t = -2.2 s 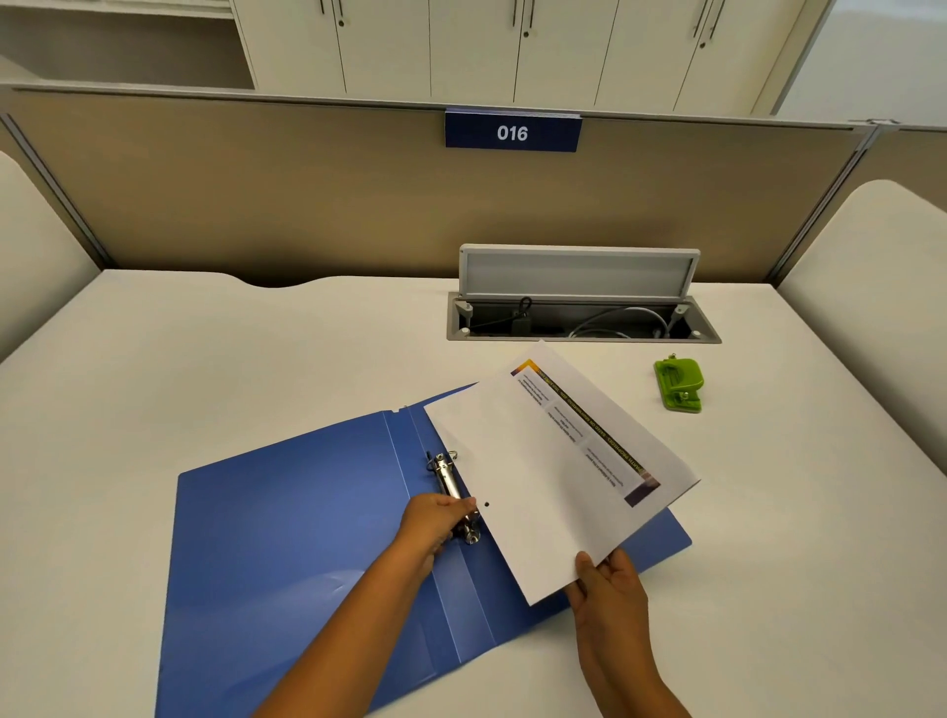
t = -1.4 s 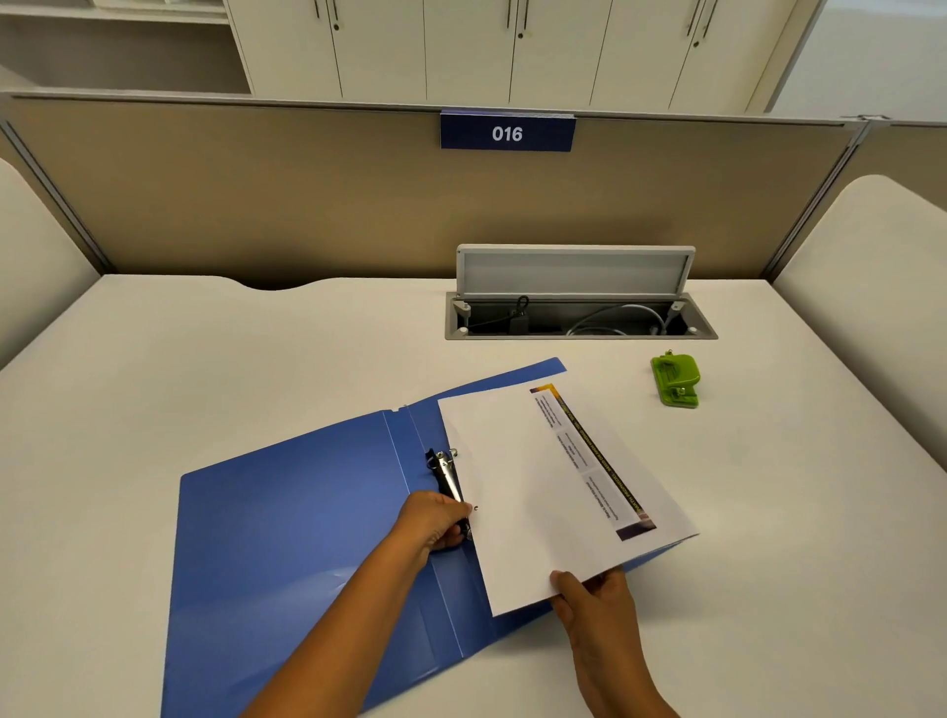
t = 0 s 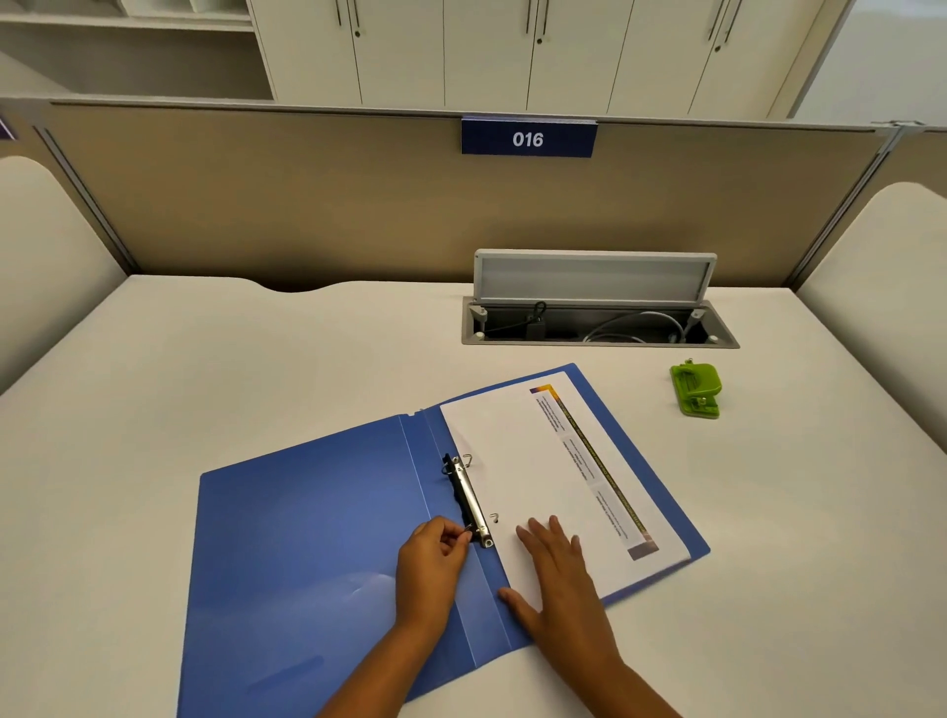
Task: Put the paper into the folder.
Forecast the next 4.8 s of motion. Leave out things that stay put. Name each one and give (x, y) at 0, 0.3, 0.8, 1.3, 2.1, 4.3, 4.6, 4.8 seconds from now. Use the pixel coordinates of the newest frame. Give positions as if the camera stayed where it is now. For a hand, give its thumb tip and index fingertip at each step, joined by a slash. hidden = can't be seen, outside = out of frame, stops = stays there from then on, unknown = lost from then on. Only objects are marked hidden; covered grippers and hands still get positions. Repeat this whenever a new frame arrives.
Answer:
paper sheet with text and dark stripe: (556, 487) (557, 485) (556, 490) (557, 490) (556, 490) hidden (376, 547) (377, 553)
left hand: (467, 530)/(466, 534) (465, 530)/(466, 531) (472, 548)/(470, 536) (477, 539)/(476, 537) (476, 564)/(476, 536) unknown
right hand: (496, 573)/(518, 521) (494, 544)/(512, 525) (503, 563)/(507, 508) (503, 563)/(502, 512) (597, 558)/(665, 531) unknown

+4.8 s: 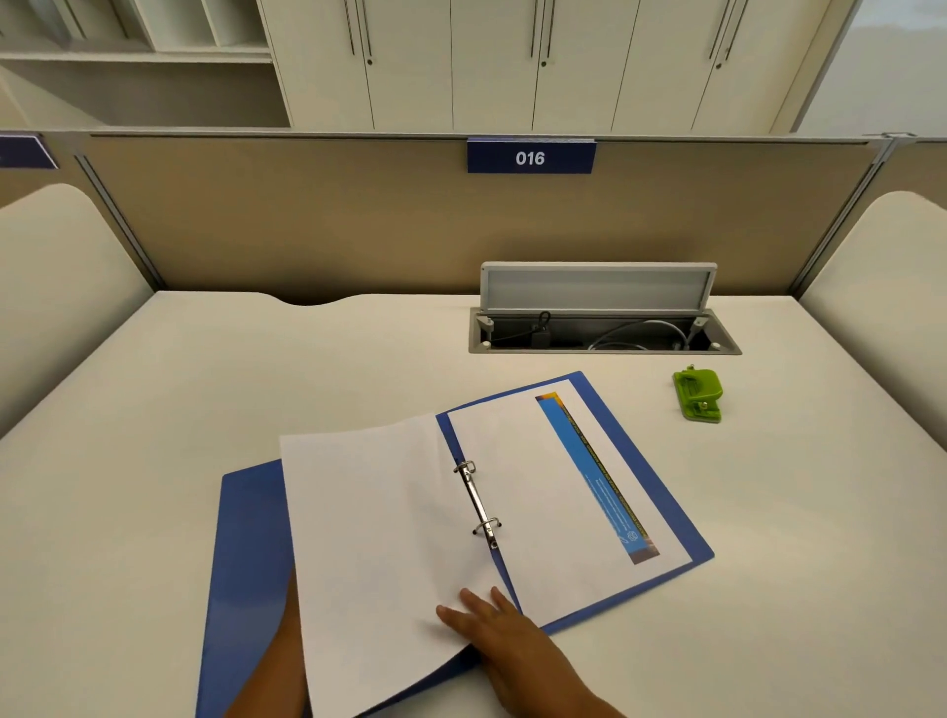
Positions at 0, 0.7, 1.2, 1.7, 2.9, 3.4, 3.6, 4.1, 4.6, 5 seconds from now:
paper sheet with blue banner: (565, 494) (561, 497) (558, 495) (561, 494) (435, 489) (414, 537) (399, 548) (397, 553) (408, 536) (407, 537)
right hand: (480, 645)/(428, 606) (621, 555)/(680, 522) (615, 554)/(673, 530) (669, 523)/(676, 532) (431, 617)/(411, 578) (544, 552)/(542, 529) (611, 556)/(637, 525) (623, 560)/(685, 524) (636, 535)/(652, 543) (667, 512)/(671, 523)

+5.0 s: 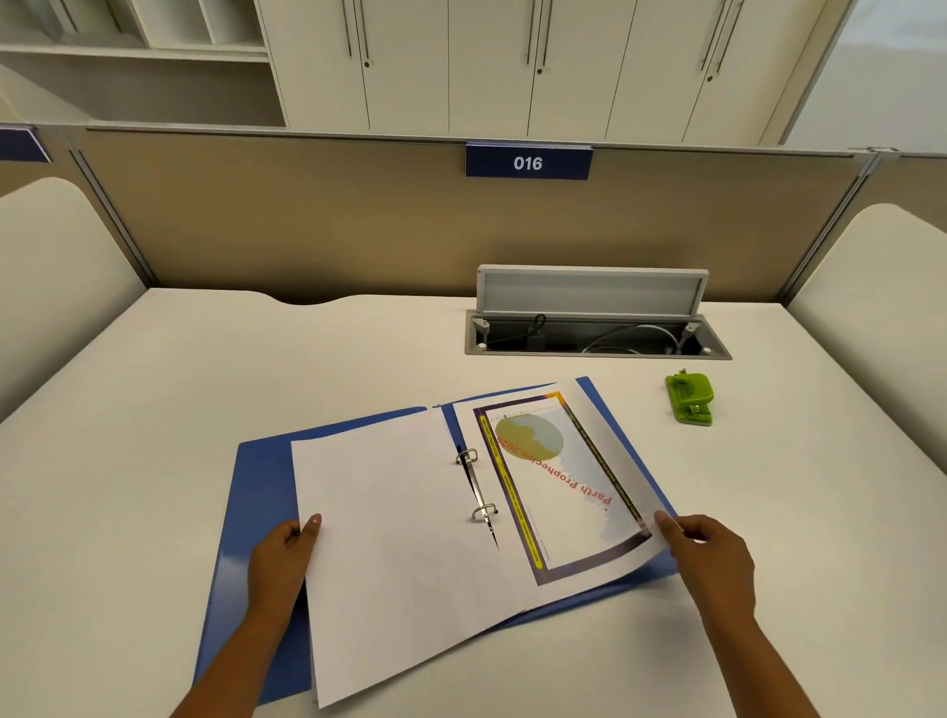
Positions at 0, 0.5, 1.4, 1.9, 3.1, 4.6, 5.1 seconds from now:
paper sheet with globe picture: (562, 481) (517, 485) (390, 517) (385, 536) (395, 520) (547, 462) (554, 483)
left hand: (316, 517)/(310, 553) (313, 521)/(316, 536) (282, 518)/(306, 554) (290, 524)/(286, 512) (292, 536)/(292, 522) stops
right hand: (660, 512)/(663, 523) (543, 488)/(543, 497) (326, 610)/(333, 595) (420, 562)/(451, 550) (370, 639)/(346, 604) (631, 525)/(636, 535) (657, 535)/(683, 524)

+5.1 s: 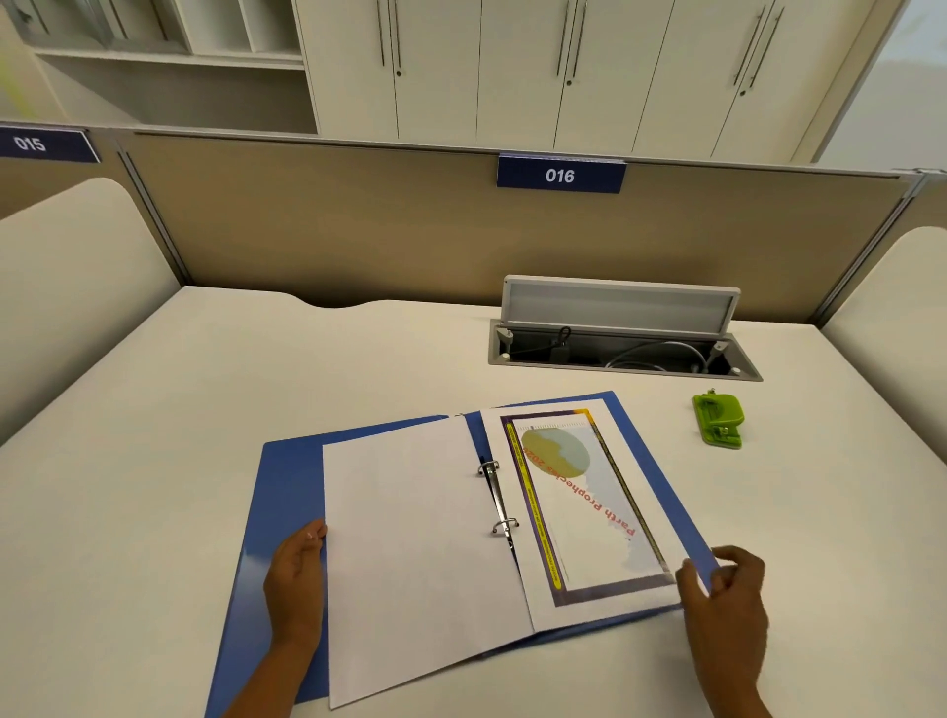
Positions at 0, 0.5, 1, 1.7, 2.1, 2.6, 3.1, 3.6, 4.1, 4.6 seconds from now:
paper sheet with text and dark stripe: hidden hidden hidden (292, 548) (292, 548) (292, 548) (292, 548) (312, 536) (321, 526) (344, 477)
paper sheet with blue banner: (419, 543) (419, 543) (411, 529) (448, 503) (528, 482) (575, 507) (569, 519) stops
paper sheet with globe picture: (584, 503) (516, 479) (516, 479) (516, 479) (516, 479) hidden hidden hidden hidden hidden
left hand: (308, 539)/(314, 524) (310, 541)/(318, 526) (316, 540)/(313, 517) (327, 539)/(312, 510) (327, 540)/(316, 513) (327, 534)/(318, 508) (315, 521)/(315, 499) (317, 523)/(316, 500) (314, 522)/(318, 500) (305, 519)/(300, 485)
right hand: (684, 561)/(712, 551) outside/(369, 671) (378, 625)/(377, 612) (507, 540)/(511, 564) (601, 537)/(602, 545) (667, 579)/(680, 581) (612, 562)/(644, 544) (322, 667)/(360, 572) (393, 716)/(381, 605) (442, 559)/(457, 552)

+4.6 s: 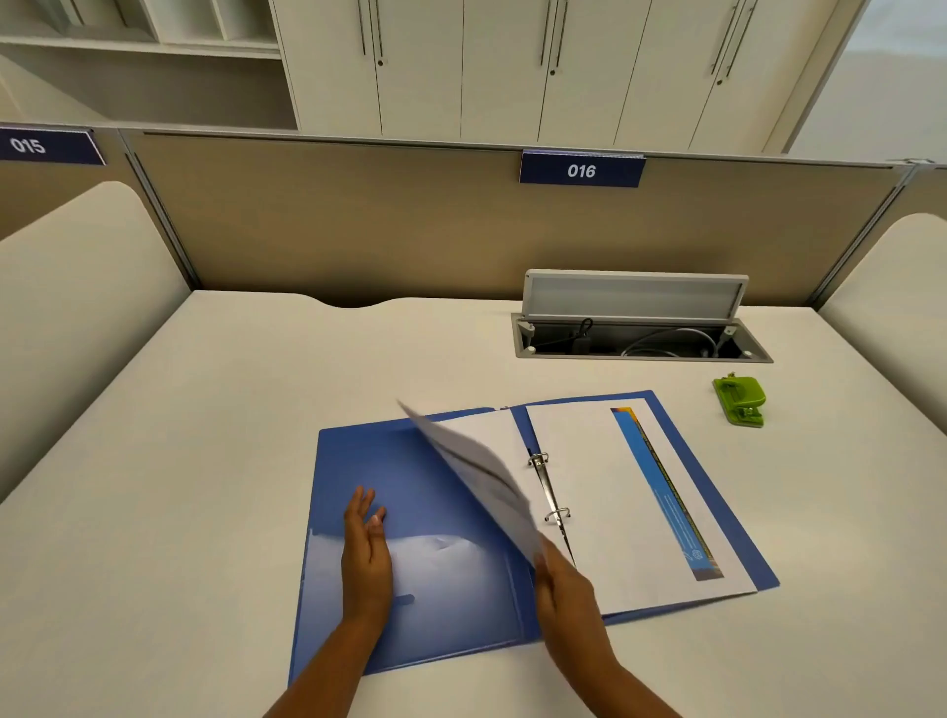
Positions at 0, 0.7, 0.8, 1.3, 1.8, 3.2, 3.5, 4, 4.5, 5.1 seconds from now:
paper sheet with text and dark stripe: (488, 474) (617, 487) (623, 488) (631, 487) (639, 483) (628, 499) (630, 499) (635, 504) stops
left hand: (374, 517)/(364, 485) (384, 522)/(373, 487) (384, 523)/(373, 489) (385, 524)/(375, 491) (387, 522)/(378, 492) (448, 543)/(434, 526) stops
right hand: (520, 547)/(525, 539) (655, 540)/(665, 538) (661, 542)/(672, 541) (668, 545)/(681, 546) (670, 547)/(684, 546) (540, 464)/(529, 444) (541, 467)/(535, 446) (553, 481)/(560, 475) (525, 492)/(546, 481) (551, 478)/(560, 502)

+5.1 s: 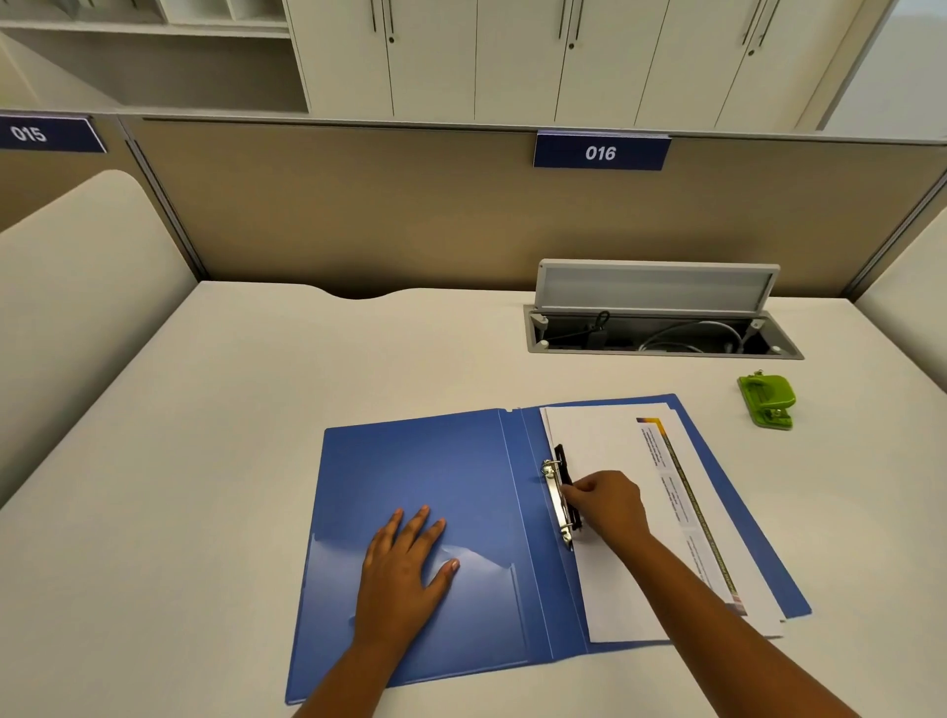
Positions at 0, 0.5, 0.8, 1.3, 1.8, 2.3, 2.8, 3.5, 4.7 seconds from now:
blue ring binder: (534, 526) (534, 526) (534, 526) (534, 526) (534, 526) (534, 526) (534, 526) (535, 529) (585, 491)
paper sheet with text and dark stripe: (653, 515) (653, 515) (653, 515) (653, 515) (651, 516) (658, 519) (666, 537) stops
left hand: (455, 552)/(440, 528) (453, 552)/(440, 528) (454, 552)/(440, 527) (455, 551)/(440, 526) (455, 550)/(440, 528) (458, 552)/(440, 518) (377, 547)/(334, 529) (319, 529)/(317, 538) (513, 507)/(512, 476)
right hand: (563, 483)/(572, 509) (570, 486)/(578, 492) (569, 498)/(590, 512) (576, 499)/(602, 526) (561, 578)/(592, 547) (584, 582)/(615, 534) (710, 554)/(762, 550) (731, 538)/(780, 541) (684, 543)/(714, 558)

